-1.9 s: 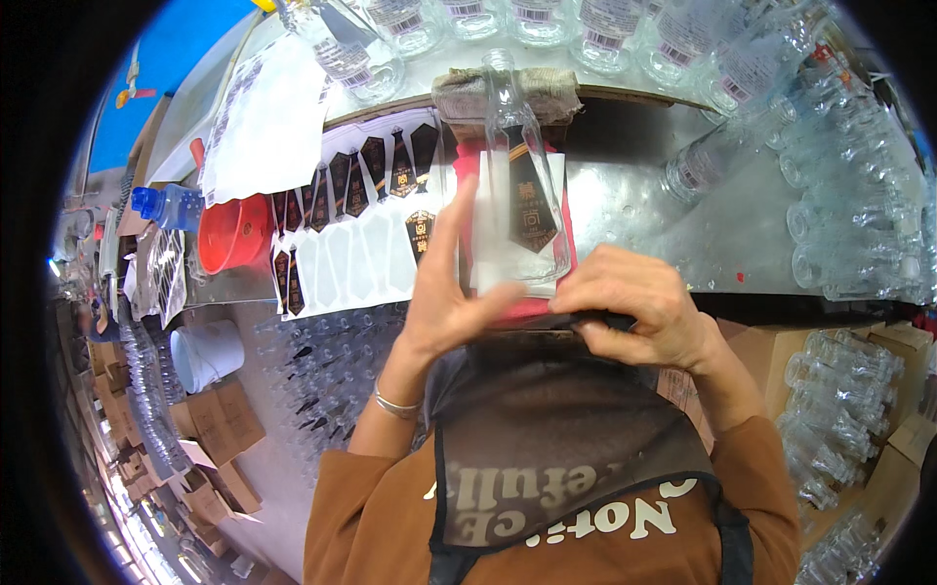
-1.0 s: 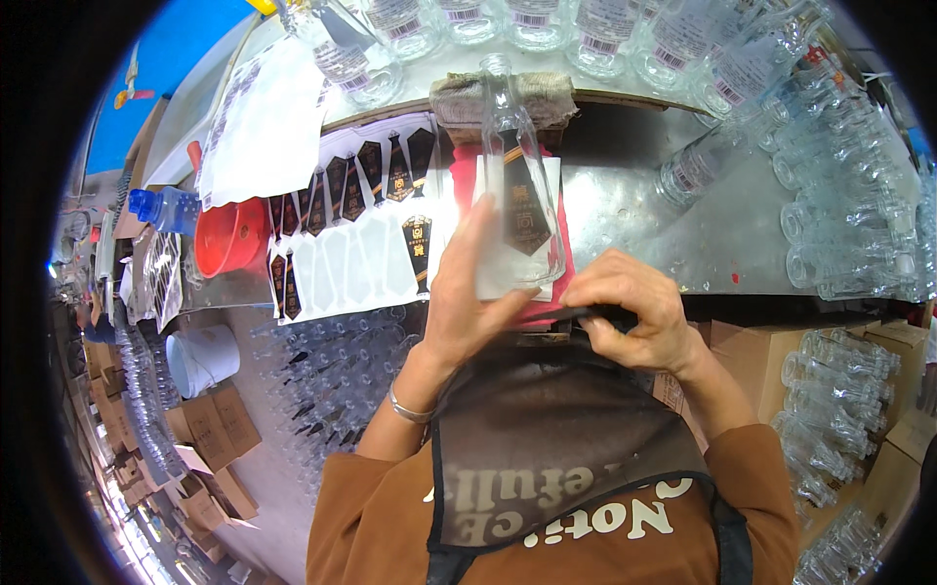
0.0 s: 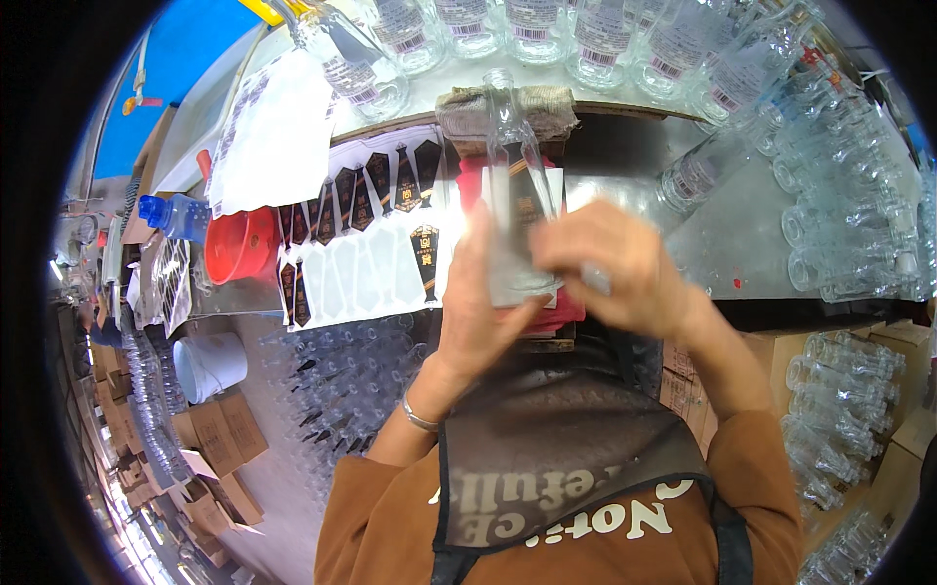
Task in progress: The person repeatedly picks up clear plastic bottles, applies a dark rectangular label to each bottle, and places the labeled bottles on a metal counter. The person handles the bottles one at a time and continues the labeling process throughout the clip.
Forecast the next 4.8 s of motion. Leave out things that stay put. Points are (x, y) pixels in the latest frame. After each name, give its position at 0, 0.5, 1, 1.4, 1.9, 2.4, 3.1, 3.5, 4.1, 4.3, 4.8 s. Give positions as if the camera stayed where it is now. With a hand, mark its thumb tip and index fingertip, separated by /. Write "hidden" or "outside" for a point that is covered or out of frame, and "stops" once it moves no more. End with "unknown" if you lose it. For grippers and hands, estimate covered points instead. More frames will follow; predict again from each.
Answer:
black squeegee card: (605, 307) (609, 302) (641, 305) (628, 291) (625, 288) (623, 294) (621, 302) (619, 297) (588, 278) stops
left hand: (536, 291)/(487, 205) (545, 275)/(485, 196) (340, 200)/(290, 147) (343, 112)/(308, 90) (248, 145)/(219, 146) (289, 167)/(261, 149) (408, 216)/(404, 175) (521, 275)/(533, 219) (513, 226)/(506, 164) (519, 227)/(515, 167) (522, 230)/(518, 168)
right hand: (570, 259)/(547, 240) (577, 235)/(557, 228) (618, 246)/(619, 220) (607, 225)/(609, 204) (608, 230)/(608, 210) (609, 236)/(610, 215) (608, 242)/(607, 221) (591, 228)/(583, 205) (545, 212)/(545, 184) (543, 213)/(545, 186) (559, 199)/(553, 184)

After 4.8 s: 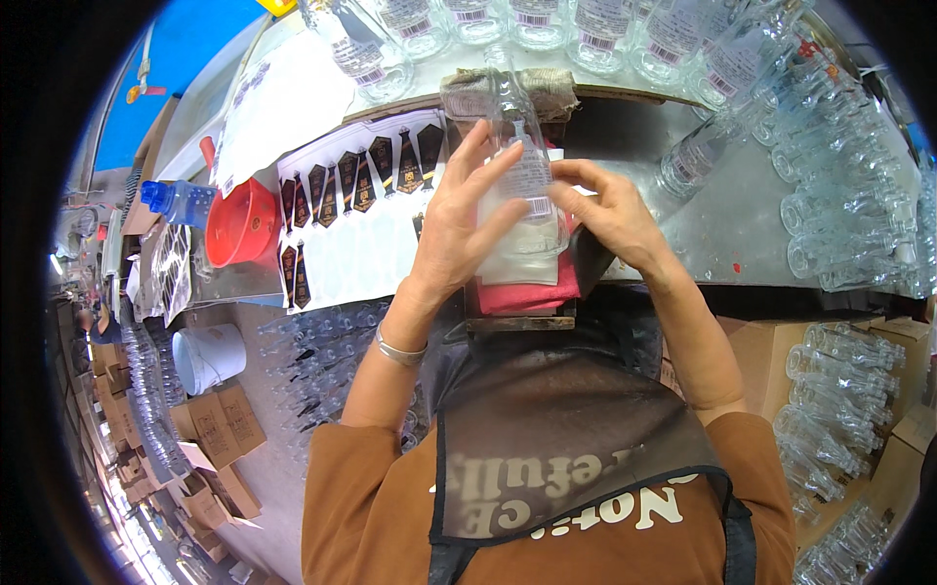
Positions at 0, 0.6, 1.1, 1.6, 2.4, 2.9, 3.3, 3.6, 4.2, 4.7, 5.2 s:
clear bottle with dark label: (523, 165) (525, 167) (524, 172) (524, 174) (516, 165) (529, 169) (494, 173) (256, 319) (195, 266) (169, 254) (172, 257)
black squeegee card: (589, 257) (576, 144) (523, 91) (510, 166) (575, 246) (532, 96) (588, 274) (570, 239) (567, 219) (665, 256) (833, 278)
left hand: (524, 208)/(521, 146) (529, 208)/(521, 145) (536, 264)/(469, 158) (549, 264)/(456, 165) (521, 271)/(460, 178) (456, 96)/(444, 65) (485, 87)/(440, 52) (209, 282)/(187, 260) (167, 250)/(157, 254) (162, 263)/(152, 273) (242, 156)/(222, 130)
right hand: (561, 178)/(555, 166) (582, 149)/(571, 121) (527, 107)/(505, 84) (532, 188)/(526, 176) (573, 240)/(567, 217) (534, 136)/(527, 120) (595, 278)/(587, 259) (576, 235)/(569, 220) (572, 211)/(568, 190) (685, 217)/(663, 205) (860, 235)/(869, 235)

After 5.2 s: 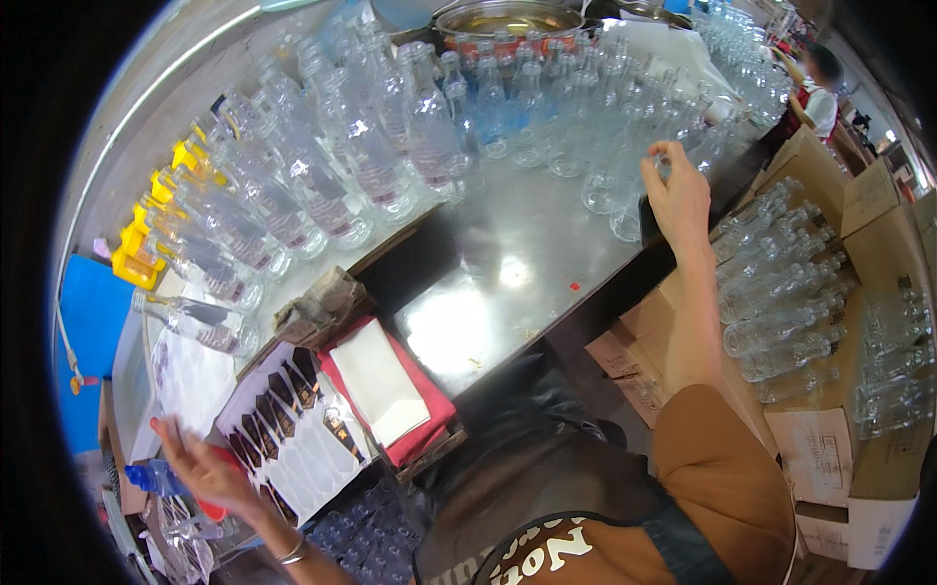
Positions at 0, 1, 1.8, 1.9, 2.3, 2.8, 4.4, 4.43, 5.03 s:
black squeegee card: (651, 216) (458, 417) (427, 400) (422, 397) (400, 385) (404, 349) (443, 396) stops
clear bottle: (641, 197) (349, 357) stops
dark tie-shaped label: (340, 430) (340, 430) (308, 451) (308, 425) (369, 412) (369, 362) stops
left hand: (189, 435)/(165, 421) (374, 383)/(335, 360) (312, 453)/(323, 428) (304, 443)/(316, 410) (376, 446)/(328, 401) (369, 372)/(311, 344) (362, 384)/(331, 355) stops
right hand: (643, 161)/(654, 149) (408, 385)/(388, 340) (405, 390)/(381, 374) (364, 419)/(343, 399) (366, 391)/(362, 385) (340, 328)/(350, 311) (379, 375)/(382, 350) stops

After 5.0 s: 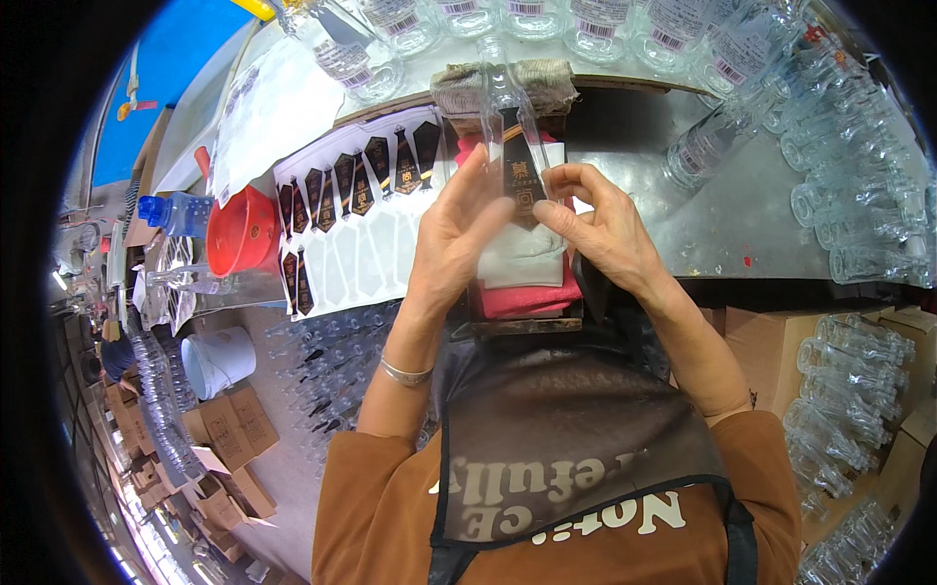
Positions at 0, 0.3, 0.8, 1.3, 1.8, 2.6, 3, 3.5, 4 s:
black squeegee card: (589, 272) (634, 181) (513, 87) (569, 91) (582, 179) stops
dark tie-shaped label: (521, 175) (527, 178) (531, 186) stops
left hand: (508, 205)/(481, 149) (512, 206)/(482, 148) (514, 208)/(486, 151) (483, 105)/(491, 126) (484, 108)/(494, 122) (504, 145)/(498, 123) (508, 148)/(497, 124) (488, 120)/(504, 128) (491, 114)/(507, 127)
right hand: (540, 207)/(546, 181) (636, 131)/(615, 138) (527, 96)/(507, 68) (580, 59)/(555, 61) (510, 98)/(532, 142) (505, 102)/(540, 142) (505, 104)/(540, 142) (515, 93)/(540, 145) (541, 94)/(537, 130)

